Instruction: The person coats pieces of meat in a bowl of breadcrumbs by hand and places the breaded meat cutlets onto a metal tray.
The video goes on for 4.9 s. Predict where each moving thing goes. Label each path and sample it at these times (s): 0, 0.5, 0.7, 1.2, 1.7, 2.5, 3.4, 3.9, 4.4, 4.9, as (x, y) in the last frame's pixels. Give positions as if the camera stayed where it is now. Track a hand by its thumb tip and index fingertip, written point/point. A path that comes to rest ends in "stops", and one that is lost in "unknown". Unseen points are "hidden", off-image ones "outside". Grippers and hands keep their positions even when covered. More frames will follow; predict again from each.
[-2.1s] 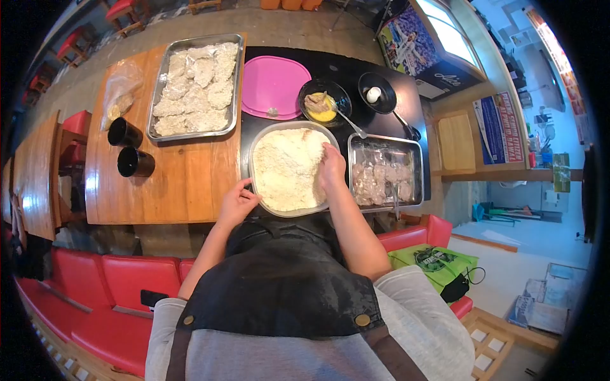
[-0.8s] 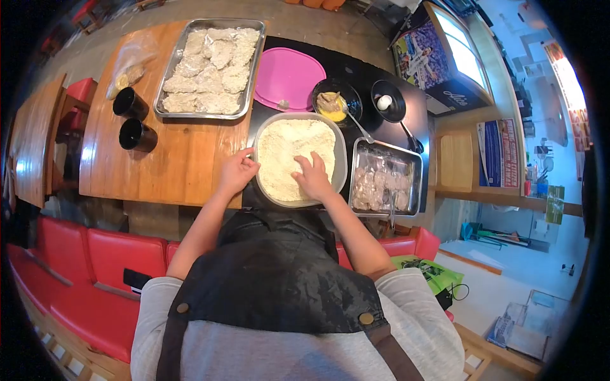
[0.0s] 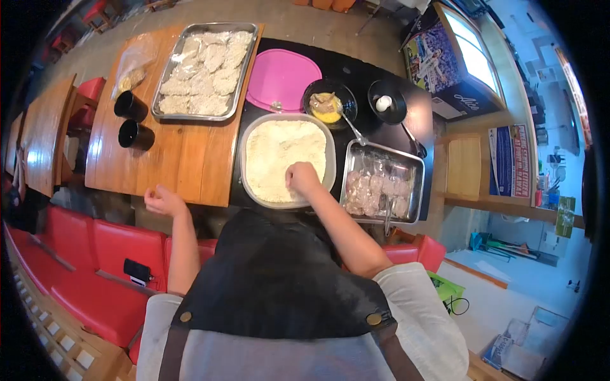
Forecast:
left hand: (156, 175)/(150, 177) (152, 176)/(152, 196) (153, 175)/(153, 196) (152, 175)/(150, 197) (153, 172)/(152, 195) (209, 161)/(198, 151) (248, 147)/(247, 125) stops
right hand: (287, 181)/(287, 180) (310, 145)/(310, 146) (305, 150)/(305, 152) (284, 166)/(285, 165) (292, 181)/(290, 178) (283, 169)/(283, 170) (280, 167)/(282, 167) (286, 180)/(284, 182) (293, 166)/(306, 155) (301, 184)/(310, 158)

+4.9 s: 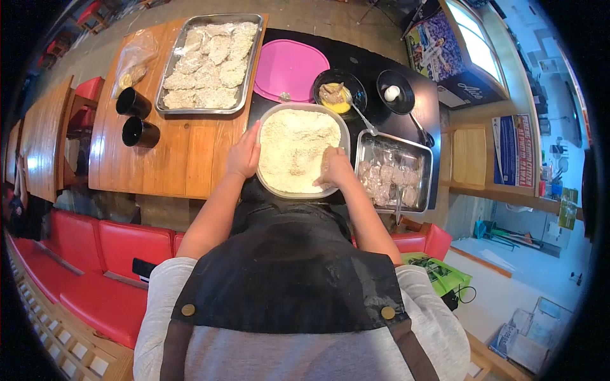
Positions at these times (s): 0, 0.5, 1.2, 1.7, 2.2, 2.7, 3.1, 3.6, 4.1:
right hand: (314, 176)/(322, 150) (301, 163)/(304, 150) (322, 150)/(321, 145) (320, 148)/(316, 141) (306, 154)/(306, 155) (294, 167)/(292, 169) (309, 157)/(325, 140) (307, 174)/(317, 146) (306, 162)/(313, 147)

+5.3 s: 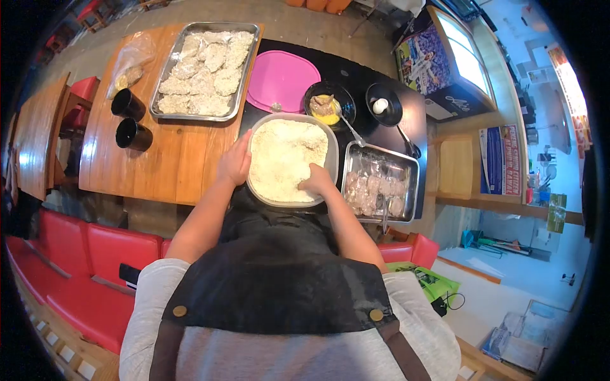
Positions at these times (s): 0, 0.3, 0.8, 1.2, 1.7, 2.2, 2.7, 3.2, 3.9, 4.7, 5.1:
breaded meat cutlet: hidden hidden hidden (296, 169) (296, 163) (287, 169) hidden hidden (295, 166) (297, 160) (301, 156)
right hand: (296, 187)/(307, 170) (291, 158)/(296, 152) (279, 167)/(281, 165) (298, 167)/(308, 159) (290, 172)/(300, 150) (297, 180)/(309, 164) (275, 176)/(278, 173) (294, 192)/(309, 171) (290, 159)/(299, 153) (304, 159)/(304, 141) (306, 156)/(306, 141)

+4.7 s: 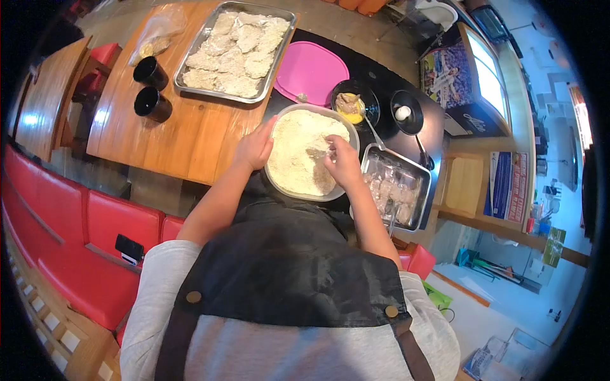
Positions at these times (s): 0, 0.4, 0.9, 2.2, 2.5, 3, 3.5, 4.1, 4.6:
breaded meat cutlet: (319, 153) (324, 150) (331, 150) (231, 59) (231, 56) (232, 61) stops
right hand: (326, 154)/(329, 135) (329, 151)/(331, 136) (337, 153)/(338, 138) (220, 42)/(222, 36) (221, 42)/(223, 35) (222, 33)/(227, 28) (310, 182)/(326, 160) (286, 176)/(278, 161) (305, 180)/(310, 149)

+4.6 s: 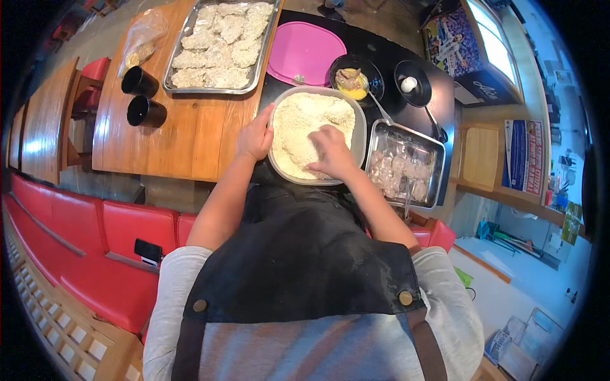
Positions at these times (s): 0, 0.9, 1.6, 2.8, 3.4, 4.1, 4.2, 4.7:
right hand: (310, 166)/(311, 133) (287, 148)/(287, 148) (306, 152)/(315, 141) (318, 160)/(318, 140) (319, 142)/(324, 138) (300, 138)/(298, 139) (300, 144)/(299, 144) (330, 133)/(335, 134)

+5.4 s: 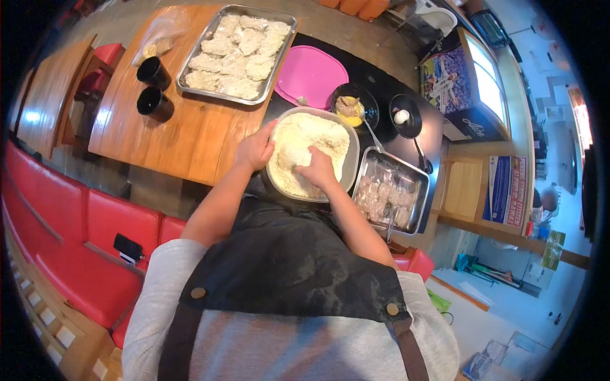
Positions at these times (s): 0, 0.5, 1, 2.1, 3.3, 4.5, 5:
breaded meat cutlet: (298, 157) (305, 161) hidden hidden hidden (316, 156) (298, 156)
right hand: (294, 166)/(307, 150) (318, 179)/(328, 160) (292, 164)/(295, 158) (323, 183)/(327, 174) (324, 158)/(315, 160) (316, 162)/(320, 147) (327, 161)/(329, 152)

